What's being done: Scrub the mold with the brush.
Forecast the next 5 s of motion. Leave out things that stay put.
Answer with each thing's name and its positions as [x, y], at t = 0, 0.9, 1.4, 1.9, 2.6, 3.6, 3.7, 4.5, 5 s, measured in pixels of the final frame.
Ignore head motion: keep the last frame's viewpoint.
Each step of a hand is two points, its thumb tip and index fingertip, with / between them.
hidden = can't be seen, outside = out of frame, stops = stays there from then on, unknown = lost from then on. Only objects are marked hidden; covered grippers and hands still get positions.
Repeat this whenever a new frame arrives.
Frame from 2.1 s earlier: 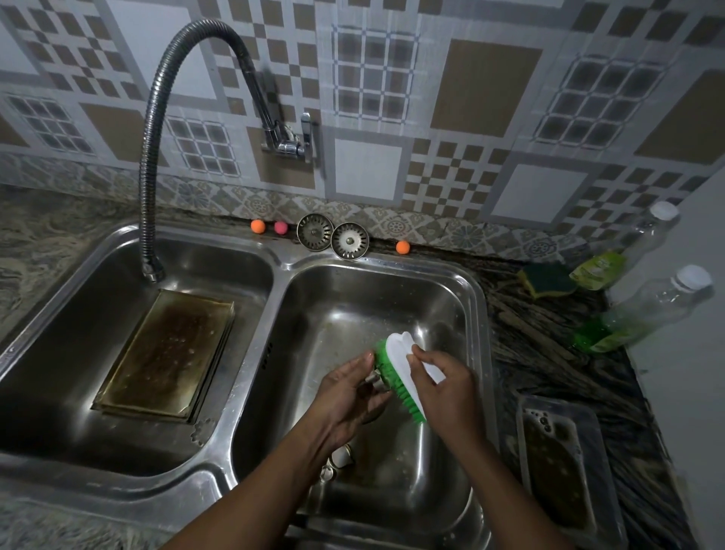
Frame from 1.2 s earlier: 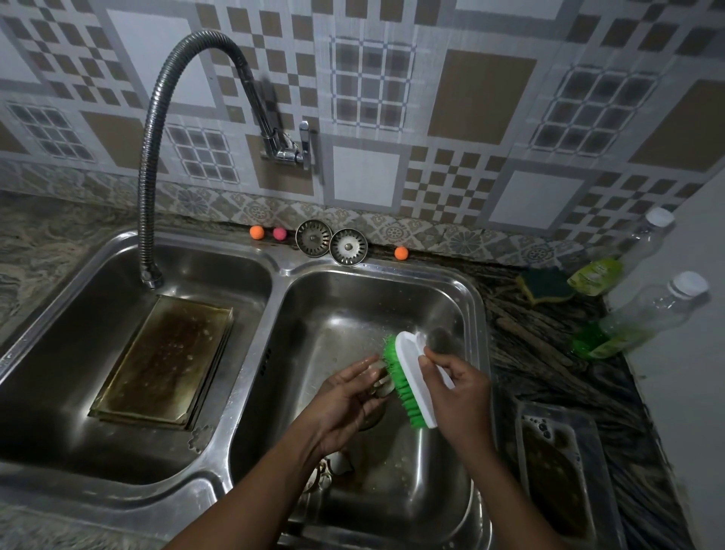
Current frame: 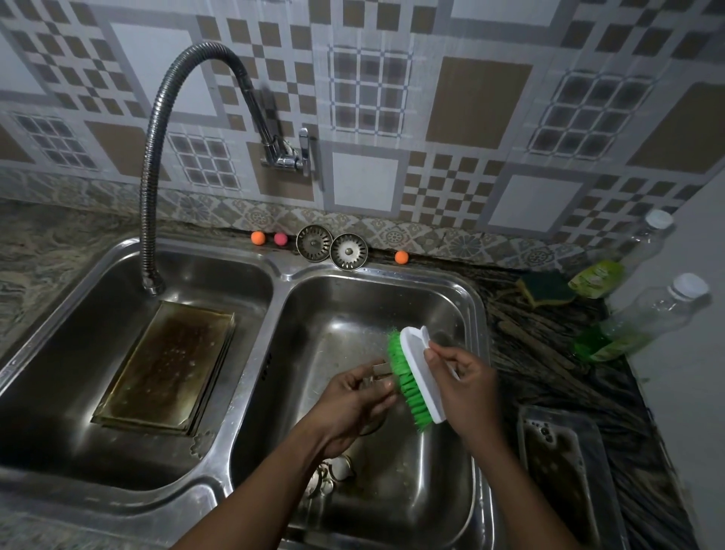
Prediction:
white scrub brush with green bristles: [417, 375] [412, 391] [410, 383] [350, 385] [358, 384] [560, 474] [556, 475] [456, 379] [440, 364]
small metal cookie mold: [381, 373] [374, 374] [353, 354] [205, 399] [208, 361] hidden hidden [219, 414] [219, 414]
small metal cookie mold: [340, 468] [340, 468] [340, 468] [340, 468] [340, 468] hidden hidden [407, 375] [398, 374]
left hand: [394, 386]/[396, 366] [389, 378]/[390, 366] [364, 368]/[364, 344] [213, 409]/[209, 386] [225, 359]/[219, 354] [345, 460]/[353, 448] [351, 462]/[356, 451] [415, 391]/[414, 357] [403, 395]/[408, 358]
right hand: [428, 353]/[429, 343] [421, 367]/[421, 357] [415, 368]/[414, 357] [353, 375]/[350, 360] [360, 376]/[359, 359] [563, 471]/[567, 450] [557, 469]/[561, 450] [462, 368]/[461, 354] [444, 347]/[443, 337]

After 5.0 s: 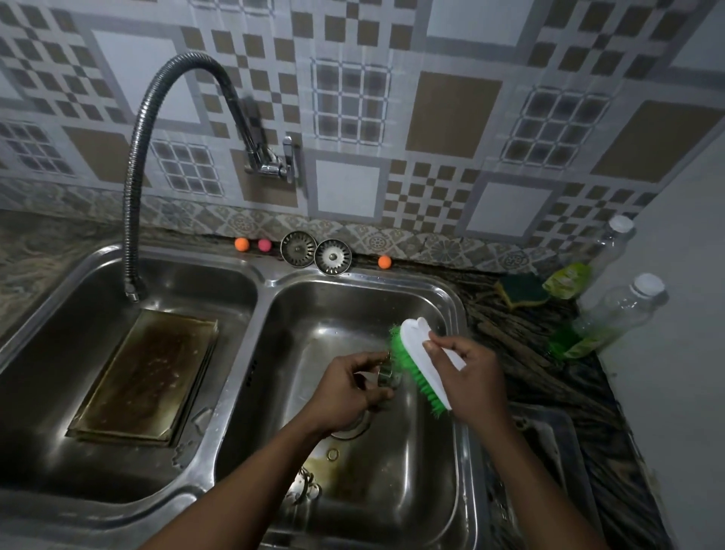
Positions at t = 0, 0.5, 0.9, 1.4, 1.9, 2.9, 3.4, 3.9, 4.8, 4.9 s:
white scrub brush with green bristles: [423, 363] [411, 378] [408, 373] [404, 380] [411, 375] [417, 374] [411, 377] [418, 372] [388, 390] [387, 397]
small metal cookie mold: [383, 375] [381, 374] [369, 358] [351, 353] [352, 355] [379, 375] [379, 391] [381, 396] [355, 355] [350, 354]
left hand: [388, 395]/[392, 359] [386, 375]/[388, 350] [379, 368]/[377, 345] [371, 361]/[354, 339] [377, 356]/[355, 348] [377, 374]/[380, 346] [380, 375]/[399, 365] [384, 413]/[399, 383] [371, 353]/[374, 351] [363, 352]/[365, 351]
right hand: [426, 347]/[425, 337] [421, 355]/[420, 348] [415, 347]/[415, 345] [407, 364]/[406, 357] [413, 365]/[414, 359] [418, 364]/[417, 357] [418, 361]/[420, 350] [425, 356]/[426, 344] [391, 382]/[389, 373] [391, 389]/[389, 382]

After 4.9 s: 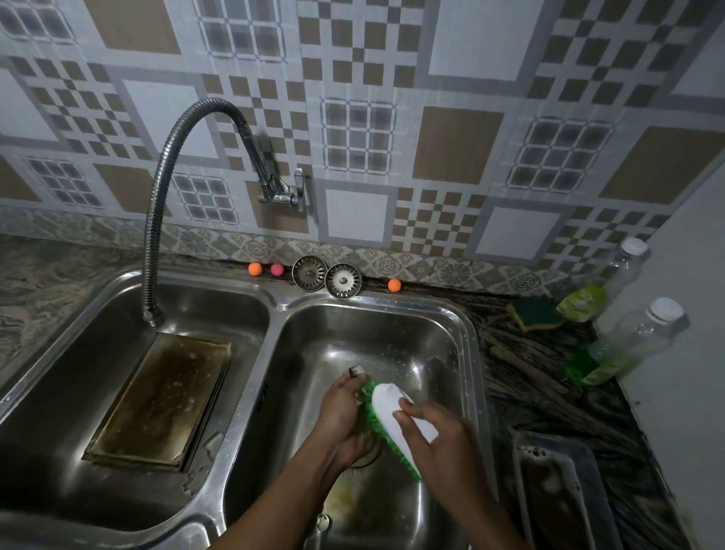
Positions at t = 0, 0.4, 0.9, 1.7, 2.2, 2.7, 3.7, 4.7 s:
white scrub brush with green bristles: [397, 425] [396, 419] [389, 402] [370, 404] [363, 417] [355, 405] [351, 416] [553, 506]
small metal cookie mold: [359, 380] [361, 383] [363, 408] [352, 427] [340, 416] [222, 364] [223, 400] hidden
left hand: [372, 377]/[374, 378] [369, 382]/[378, 375] [364, 382]/[386, 377] [347, 383]/[373, 390] [346, 404]/[359, 396] [236, 376]/[229, 354] [229, 393]/[221, 393] [318, 510]/[313, 477]
right hand: [400, 417]/[398, 410] [401, 409]/[400, 400] [397, 382]/[396, 374] [373, 394]/[373, 389] [369, 400]/[367, 393] [356, 390]/[356, 382] [352, 406]/[349, 393] [560, 492]/[564, 477]

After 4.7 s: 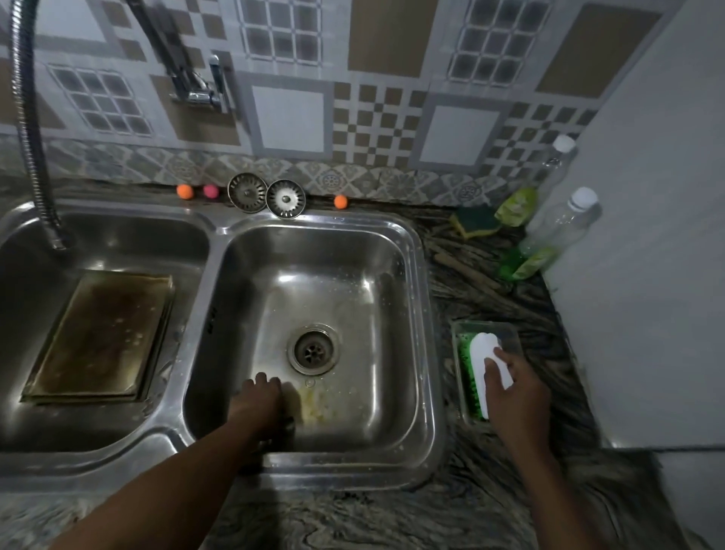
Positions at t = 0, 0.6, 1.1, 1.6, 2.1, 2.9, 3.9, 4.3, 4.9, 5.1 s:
white scrub brush with green bristles: [483, 373] [485, 364] [372, 299] [381, 287] [364, 302] [349, 296] [352, 290] [352, 295] [346, 296] [358, 295]
small metal cookie mold: hidden [278, 374] [340, 298] [340, 289] [326, 289] [313, 291] [324, 302] [314, 306] [317, 310] [315, 286]
left hand: [282, 412]/[275, 387] [287, 384]/[279, 368] [356, 327]/[357, 280] [351, 322]/[352, 279] [347, 321]/[340, 282] [340, 317]/[318, 282] [320, 290]/[336, 277] [323, 323]/[328, 276] [335, 328]/[337, 290] [329, 310]/[316, 278]
right hand: [488, 362]/[493, 351] [491, 351]/[494, 342] [376, 282]/[374, 273] [384, 268]/[383, 259] [363, 285]/[364, 278] [352, 277]/[353, 276] [358, 270]/[357, 266] [356, 279]/[356, 269] [346, 280]/[345, 274] [362, 278]/[362, 270]

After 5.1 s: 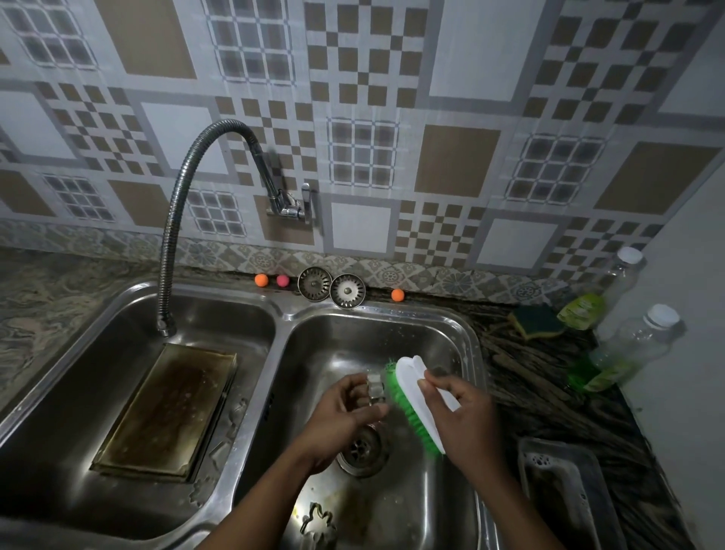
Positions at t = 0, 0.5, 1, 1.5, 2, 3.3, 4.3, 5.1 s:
white scrub brush with green bristles: [417, 403] [404, 408] [417, 408] [405, 411] [369, 404] [568, 463] [479, 418] [421, 402]
small metal cookie mold: [375, 389] [366, 390] [374, 380] [378, 407] [212, 386] hidden [217, 458] [217, 458]
flower-shaped metal cookie mold: [317, 522] [317, 522] [317, 522] [317, 522] [317, 522] hidden [397, 419] [388, 404]
left hand: [386, 414]/[374, 376] [385, 388]/[393, 388] [381, 383]/[386, 383] [383, 413]/[389, 393] [239, 389]/[215, 375] [337, 527]/[334, 503] [397, 433]/[402, 404] [393, 409]/[395, 388]
right hand: [422, 384]/[422, 376] [417, 391]/[418, 381] [429, 391]/[431, 382] [405, 399]/[403, 391] [370, 393]/[369, 385] [577, 449]/[582, 436] [487, 404]/[488, 392] [427, 381]/[428, 378]

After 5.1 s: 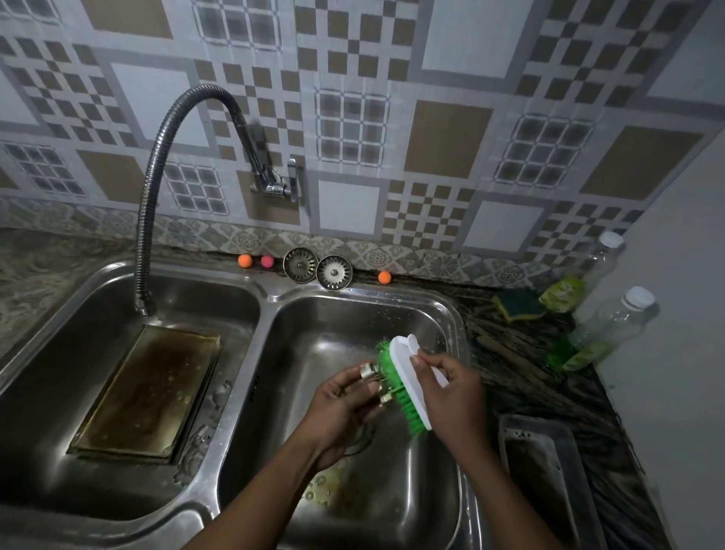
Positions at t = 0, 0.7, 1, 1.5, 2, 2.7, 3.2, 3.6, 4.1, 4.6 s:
white scrub brush with green bristles: [408, 381] [394, 389] [387, 388] [391, 382] [403, 381] [407, 386] [394, 390] [405, 383] [397, 383] [405, 394]
flower-shaped metal cookie mold: [376, 382] [361, 387] [359, 387] [360, 383] [369, 377] [361, 374] [365, 383] [369, 386] [363, 390] [362, 384]
left hand: [380, 388]/[382, 368] [372, 360]/[373, 361] [365, 360]/[360, 365] [362, 366]/[373, 358] [361, 370]/[372, 362] [359, 371]/[371, 373] [368, 379]/[384, 370] [364, 378]/[381, 376] [359, 376]/[374, 379] [357, 377]/[373, 371]
right hand: [414, 360]/[415, 357] [398, 375]/[398, 367] [392, 372]/[391, 366] [396, 368]/[396, 361] [409, 362]/[409, 357] [410, 366]/[410, 360] [398, 373]/[397, 364] [405, 368]/[406, 362] [398, 371]/[398, 363] [403, 381]/[404, 379]

